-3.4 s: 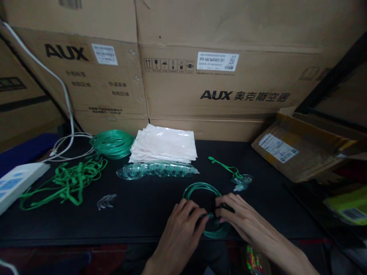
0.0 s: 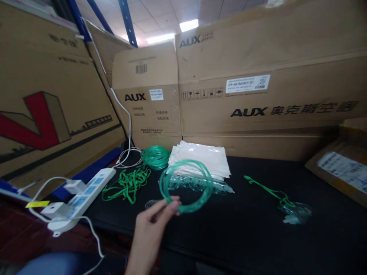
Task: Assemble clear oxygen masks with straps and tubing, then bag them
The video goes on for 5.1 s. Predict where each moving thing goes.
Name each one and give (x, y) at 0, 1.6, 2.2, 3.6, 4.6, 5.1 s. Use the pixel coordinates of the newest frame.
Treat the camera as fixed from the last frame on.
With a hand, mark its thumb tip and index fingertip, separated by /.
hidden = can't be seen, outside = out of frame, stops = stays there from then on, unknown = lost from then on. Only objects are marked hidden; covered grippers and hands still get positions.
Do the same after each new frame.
coil of green tubing: (186, 186) (161, 151) (161, 151) hidden hidden hidden
clear oxygen mask: (296, 213) (296, 213) (281, 209) (266, 237) (240, 226) (239, 224)
green elastic strap: (270, 190) (270, 190) (270, 190) (270, 190) (239, 235) (212, 217)
left hand: (178, 202)/(179, 203) (167, 160)/(166, 159) (250, 240)/(259, 240) (209, 240)/(222, 233) (247, 235)/(248, 236) (243, 234)/(246, 242)

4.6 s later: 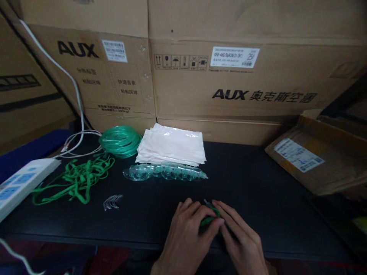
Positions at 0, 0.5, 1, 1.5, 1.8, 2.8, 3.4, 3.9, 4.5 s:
clear oxygen mask: (210, 213) (209, 212) (207, 211) (206, 210) (210, 207) (216, 214) (217, 219) (222, 220) (228, 213)
green elastic strap: (208, 218) (183, 205) (183, 205) (183, 203) (195, 215) (185, 202) (190, 203) (189, 206) (193, 210)
left hand: (216, 221)/(216, 221) (212, 220)/(214, 227) (207, 223)/(208, 233) (208, 226)/(210, 238) (208, 245)/(210, 258) (199, 221)/(201, 227) (202, 223)/(207, 231) (204, 226)/(206, 236) (206, 235)/(209, 247)
right hand: (220, 221)/(212, 206) (217, 226)/(207, 207) (218, 224)/(209, 207) (217, 223)/(209, 205) (220, 217)/(212, 202) (221, 223)/(216, 207) (216, 226)/(216, 208) (217, 225)/(221, 209) (220, 218)/(230, 204)

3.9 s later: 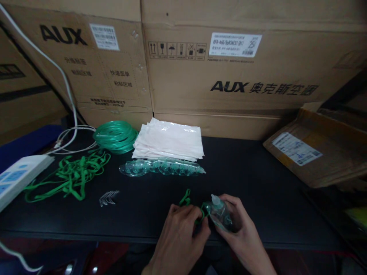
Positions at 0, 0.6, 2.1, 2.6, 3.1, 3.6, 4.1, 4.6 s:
clear oxygen mask: (220, 214) (225, 207) (226, 204) (221, 205) (210, 211) (204, 208) (202, 212) (203, 209)
green elastic strap: (187, 200) (191, 205) (66, 174) hidden hidden hidden hidden hidden
left hand: (201, 220)/(203, 230) (204, 228)/(207, 240) (69, 167)/(61, 172) (197, 210)/(198, 217) (202, 201)/(206, 213) (201, 199)/(199, 215) (199, 194)/(197, 214) (199, 201)/(196, 212)
right hand: (214, 218)/(219, 203) (217, 211)/(227, 198) (219, 210)/(226, 193) (217, 211)/(220, 193) (209, 228)/(211, 199) (203, 214)/(203, 201) (206, 219)/(202, 204) (214, 212)/(207, 204)

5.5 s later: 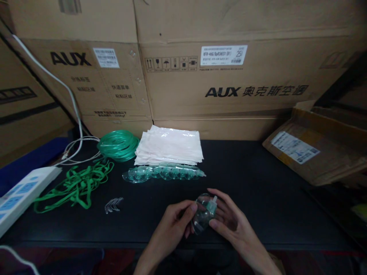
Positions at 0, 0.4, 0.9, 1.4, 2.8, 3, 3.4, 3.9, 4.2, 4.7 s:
clear oxygen mask: (204, 213) (205, 209) (208, 205) (208, 206) (210, 214) (210, 214) (213, 211) (212, 211) (212, 211) (211, 208)
metal nose clip: (196, 229) (199, 220) (198, 211) (200, 209) (202, 213) (202, 213) (204, 207) stops
left hand: (199, 204)/(205, 217) (201, 207)/(209, 202) (202, 208)/(207, 199) (201, 211)/(206, 199) (200, 216)/(203, 206) (200, 214)/(203, 208) (197, 208)/(196, 207) (203, 210)/(206, 215) (204, 210)/(207, 216) (203, 207)/(204, 216)
right hand: (211, 219)/(209, 192) (208, 212)/(208, 196) (211, 212)/(216, 197) (210, 213)/(210, 197) (207, 216)/(205, 209) (206, 216)/(204, 209) (207, 211)/(203, 205) (207, 211)/(201, 203) (209, 211)/(202, 204) (209, 210)/(203, 201)

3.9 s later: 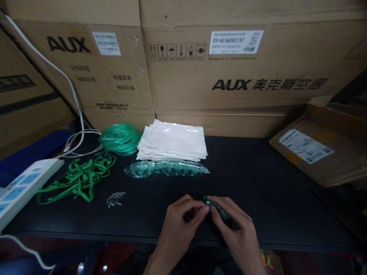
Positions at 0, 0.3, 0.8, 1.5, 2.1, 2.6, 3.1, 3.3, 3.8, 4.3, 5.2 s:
clear oxygen mask: (217, 209) (217, 209) (215, 206) (217, 208) (217, 214) (211, 212) (209, 213) stops
metal nose clip: (208, 204) (208, 204) (207, 202) (208, 204) (207, 209) (200, 209) (199, 209) (199, 210) (184, 204) (162, 215) (121, 200)
left hand: (207, 208)/(210, 213) (208, 207)/(211, 214) (207, 205)/(208, 214) (207, 207)/(208, 215) (202, 215)/(209, 203) (200, 217)/(205, 200) (197, 217)/(203, 202) (196, 214)/(205, 205) (186, 210)/(189, 199) (162, 219)/(165, 208) (124, 204)/(127, 186)
right hand: (211, 209)/(205, 200) (213, 209)/(206, 202) (212, 208)/(207, 198) (210, 207)/(205, 199) (212, 208)/(212, 205) (208, 226)/(206, 204) (206, 223)/(204, 206) (207, 221)/(207, 202) (207, 219)/(205, 202) stops

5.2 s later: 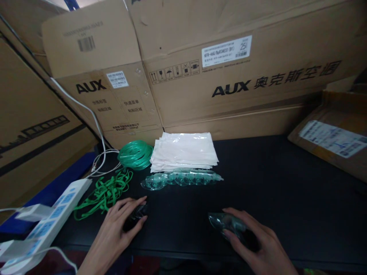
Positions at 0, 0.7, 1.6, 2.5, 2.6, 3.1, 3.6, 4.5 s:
clear oxygen mask: (227, 225) (225, 221) (226, 210) (213, 178) (213, 179) (219, 178) hidden hidden
row of nested clear masks: (182, 180) (182, 180) (182, 180) (172, 179) (171, 179) (180, 179) (188, 176) (192, 179)
left hand: (144, 217)/(145, 199) (186, 219)/(188, 215) (216, 215)/(221, 210) (200, 180)/(206, 172) (199, 179)/(206, 173) (199, 180)/(201, 168) (166, 179)/(168, 169) (179, 179)/(187, 173)
right hand: (227, 229)/(222, 212) (225, 233)/(220, 212) (233, 217)/(227, 200) (221, 174)/(221, 174) (221, 175)/(221, 175) (222, 178)/(219, 172) (210, 184)/(208, 168) (203, 189)/(199, 172)

